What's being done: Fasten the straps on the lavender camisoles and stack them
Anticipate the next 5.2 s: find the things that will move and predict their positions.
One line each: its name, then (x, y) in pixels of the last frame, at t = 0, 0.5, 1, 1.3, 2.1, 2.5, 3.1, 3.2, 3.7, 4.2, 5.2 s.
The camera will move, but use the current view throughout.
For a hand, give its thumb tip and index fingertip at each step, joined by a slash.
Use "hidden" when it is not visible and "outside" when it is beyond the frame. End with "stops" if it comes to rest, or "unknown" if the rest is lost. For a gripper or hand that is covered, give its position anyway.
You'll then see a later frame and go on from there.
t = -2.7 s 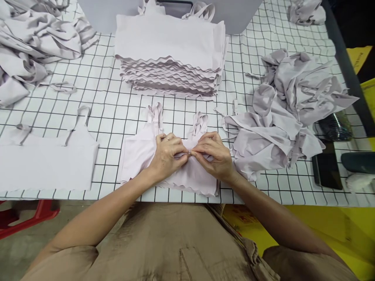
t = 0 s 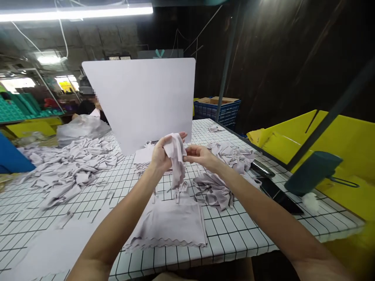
lavender camisole: (176, 155) (168, 158) (173, 160) (161, 166) (174, 177) (164, 175) (162, 168) (162, 169) (175, 158) (182, 156) (169, 134)
left hand: (172, 136)/(182, 134) (148, 154)/(148, 152) (164, 164)/(160, 165) (156, 154)/(154, 157) (168, 162)/(167, 163) (166, 155)/(169, 154) (157, 151)/(157, 152) (160, 148)/(160, 151) (160, 131)/(167, 147) (160, 133)/(157, 139) (140, 132)/(135, 130)
right hand: (186, 154)/(186, 150) (184, 135)/(181, 136) (171, 137)/(171, 142) (159, 170)/(162, 167) (180, 152)/(180, 155) (174, 166)/(172, 166) (175, 156)/(179, 158) (173, 154)/(171, 167) (163, 149)/(166, 152) (192, 143)/(192, 143) unknown

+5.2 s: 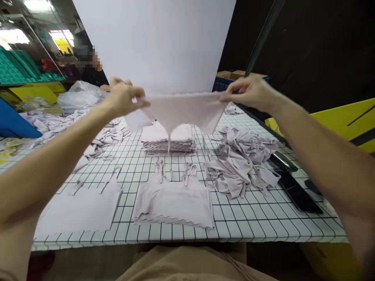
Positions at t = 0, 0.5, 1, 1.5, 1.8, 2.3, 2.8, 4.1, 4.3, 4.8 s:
lavender camisole: (185, 111) (175, 182) (173, 198) (181, 198) (178, 199) (173, 200) (177, 204) (173, 198) stops
left hand: (150, 106)/(144, 102) (141, 178)/(143, 177) (135, 214)/(144, 211) (159, 200)/(158, 184) (159, 201)/(158, 184) (160, 174)/(168, 177) (161, 175)/(166, 174) (159, 193)/(162, 197) (161, 188)/(162, 182) (162, 176)/(166, 175)

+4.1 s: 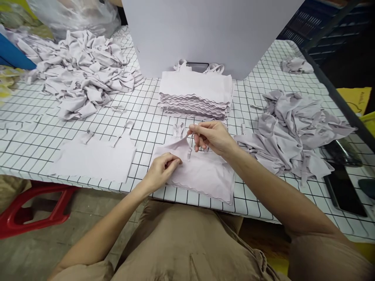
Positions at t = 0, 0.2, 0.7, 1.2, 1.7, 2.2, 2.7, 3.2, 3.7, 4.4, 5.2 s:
lavender camisole: (198, 172) (198, 171) (199, 173) (200, 172) (195, 175) (190, 171) (184, 169) (182, 169) (183, 169) (190, 168) (200, 168)
left hand: (180, 161)/(181, 165) (182, 156)/(183, 149) (187, 143)/(192, 143) (182, 159)/(181, 158) (180, 153)/(179, 155) (172, 156)/(168, 152) (173, 154)/(172, 155) (173, 153)/(171, 158) (173, 153)/(172, 158) (174, 156)/(170, 155) (206, 151)/(207, 150)
right hand: (188, 126)/(192, 136) (185, 128)/(189, 137) (186, 129)/(186, 138) (193, 126)/(192, 132) (179, 154)/(175, 154) (178, 147)/(178, 149) (175, 147)/(176, 151) (171, 149)/(172, 154) (173, 149)/(173, 154) (174, 142)/(179, 145) (241, 133)/(233, 134)

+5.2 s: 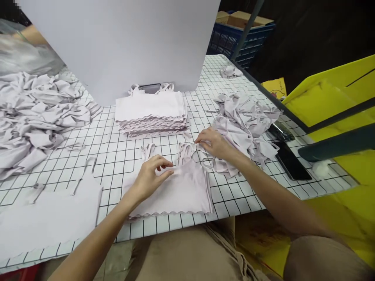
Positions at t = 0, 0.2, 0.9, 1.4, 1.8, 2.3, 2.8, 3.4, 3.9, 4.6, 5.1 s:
lavender camisole: (173, 187) (172, 188) (173, 187) (171, 187) (172, 188) (171, 190) (169, 192) (169, 192) (169, 192) (167, 191) (166, 192)
left hand: (173, 169)/(174, 167) (187, 163)/(189, 163) (188, 161)/(189, 164) (188, 162)/(190, 163) (186, 162)/(189, 164) (204, 154)/(213, 169) (196, 159)/(207, 159) (199, 180)/(198, 181) (185, 171)/(185, 173) (174, 179)/(173, 180) (173, 178)/(172, 181)
right hand: (201, 140)/(196, 143) (195, 140)/(193, 141) (214, 139)/(217, 145) (193, 160)/(189, 163) (207, 151)/(216, 153) (209, 160)/(210, 167) (195, 177)/(197, 176) (199, 157)/(208, 162) (188, 170)/(186, 172) (176, 172)/(176, 176) (172, 175)/(172, 180)

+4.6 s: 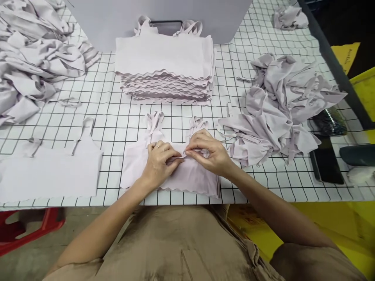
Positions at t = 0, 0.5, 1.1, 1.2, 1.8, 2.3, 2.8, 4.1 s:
right hand: (186, 151)/(185, 155) (180, 154)/(180, 158) (180, 154)/(179, 160) (180, 154)/(180, 160) (179, 153)/(180, 158) (179, 153)/(179, 157) (179, 153)/(179, 157) (187, 153)/(192, 161)

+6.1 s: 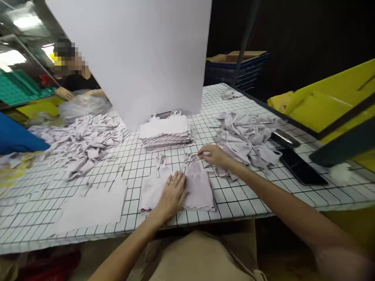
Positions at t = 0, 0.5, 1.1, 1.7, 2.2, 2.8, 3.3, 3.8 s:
lavender camisole: (179, 189) (182, 191) (179, 190) (178, 188) (176, 190) (160, 102) (166, 126) (168, 131)
small stack of lavender camisoles: hidden hidden hidden (178, 199) (176, 199) (161, 108) (167, 132) (169, 136)
left hand: (186, 190)/(188, 176) (190, 195)/(189, 177) (191, 192)/(189, 175) (150, 188)/(141, 188) (158, 189)/(149, 191) (133, 101)/(135, 104) (149, 128)/(145, 132) (155, 127)/(156, 134)
right hand: (201, 157)/(199, 157) (189, 154)/(199, 157) (191, 151)/(191, 153) (203, 186)/(215, 190) (197, 195)/(203, 186) (180, 97)/(181, 95) (180, 128)/(188, 125) (181, 127)/(187, 132)

